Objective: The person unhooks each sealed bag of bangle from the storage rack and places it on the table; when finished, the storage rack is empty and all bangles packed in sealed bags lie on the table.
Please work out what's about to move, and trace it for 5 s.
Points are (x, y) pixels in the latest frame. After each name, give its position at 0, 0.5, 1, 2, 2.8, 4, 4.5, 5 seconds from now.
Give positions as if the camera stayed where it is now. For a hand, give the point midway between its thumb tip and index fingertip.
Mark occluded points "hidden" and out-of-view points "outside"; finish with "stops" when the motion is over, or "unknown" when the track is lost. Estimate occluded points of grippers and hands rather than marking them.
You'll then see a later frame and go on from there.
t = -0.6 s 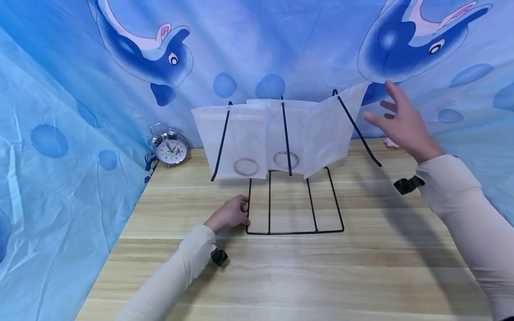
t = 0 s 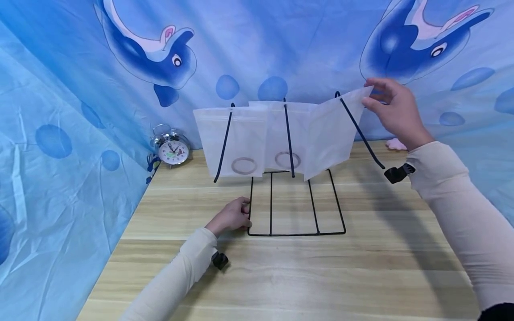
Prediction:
sealed bag with white bangle: (333, 133) (332, 134) (336, 148) (357, 173) (369, 194) (405, 220) (397, 211) (384, 197)
right hand: (363, 87) (370, 105) (381, 113) (401, 132) (415, 147) (447, 169) (420, 166) (395, 156)

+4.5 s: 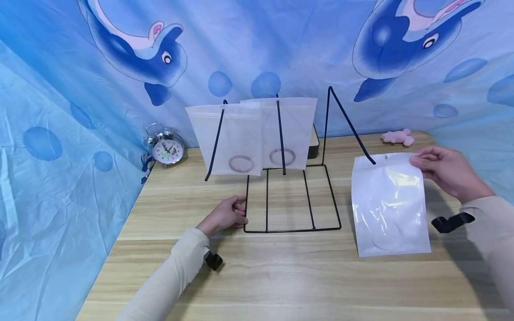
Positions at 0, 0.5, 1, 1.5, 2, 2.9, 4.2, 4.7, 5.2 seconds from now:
sealed bag with white bangle: (390, 204) (377, 191) (373, 188) (367, 198) stops
sealed bag with dark bangle: (283, 134) (283, 134) (283, 134) (283, 134) (283, 134) (283, 134) (285, 146) (282, 157) (285, 170)
right hand: (413, 158) (389, 149) (382, 152) (385, 148) (354, 140) (316, 115) (307, 118) (314, 128) (315, 137)

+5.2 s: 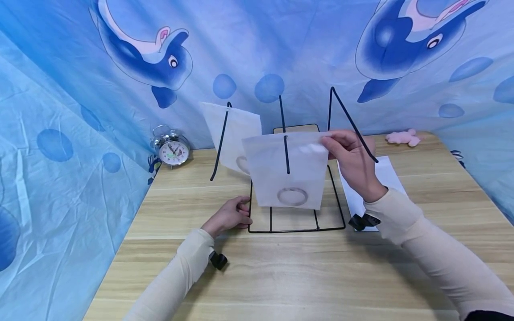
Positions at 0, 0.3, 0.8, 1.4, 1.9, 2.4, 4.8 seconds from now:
sealed bag with dark bangle: (288, 170) (289, 172) (291, 188) (292, 199) (299, 206) (342, 209) hidden
right hand: (318, 138) (321, 141) (326, 154) (329, 163) (340, 170) (390, 180) unknown

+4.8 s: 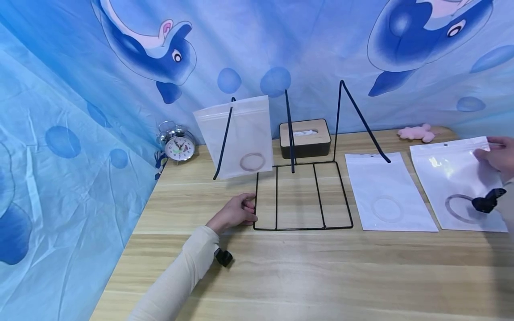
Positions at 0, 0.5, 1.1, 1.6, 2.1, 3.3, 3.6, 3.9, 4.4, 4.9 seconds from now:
left hand: (251, 208) (252, 208) (252, 208) (252, 208) (251, 209) (200, 161) (193, 125) (198, 117) (199, 118) (199, 123)

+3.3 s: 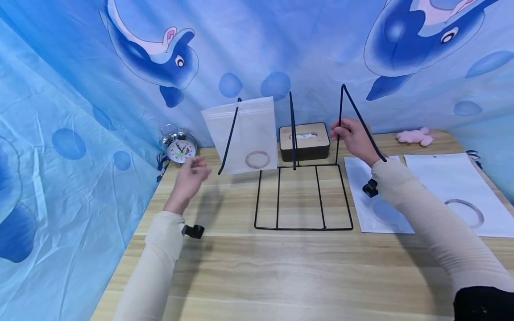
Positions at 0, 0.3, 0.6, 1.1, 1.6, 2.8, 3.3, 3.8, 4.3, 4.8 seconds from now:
sealed bag with pinkish-brown bangle: (243, 136) (243, 136) (243, 136) (242, 137) (242, 139) (233, 185) (235, 204) (228, 237) (221, 222) (221, 207)
left hand: (201, 163) (195, 128) (199, 120) (200, 121) (200, 126) (185, 155) (177, 171) (187, 192) (190, 180) (198, 172)

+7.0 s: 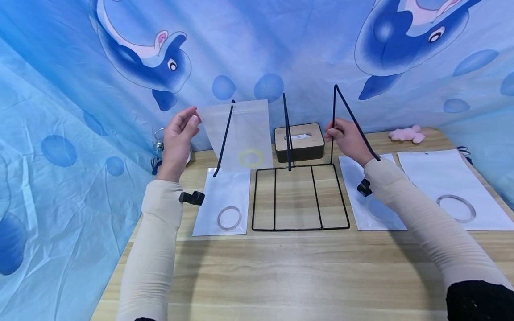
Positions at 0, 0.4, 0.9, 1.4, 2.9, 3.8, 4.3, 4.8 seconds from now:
sealed bag with yellow bangle: (239, 136) (239, 135) (234, 142) (234, 163) (212, 210) (169, 227) (167, 210) (177, 203)
left hand: (190, 111) (200, 114) (198, 123) (188, 143) (160, 186) (129, 194) (134, 176) (147, 171)

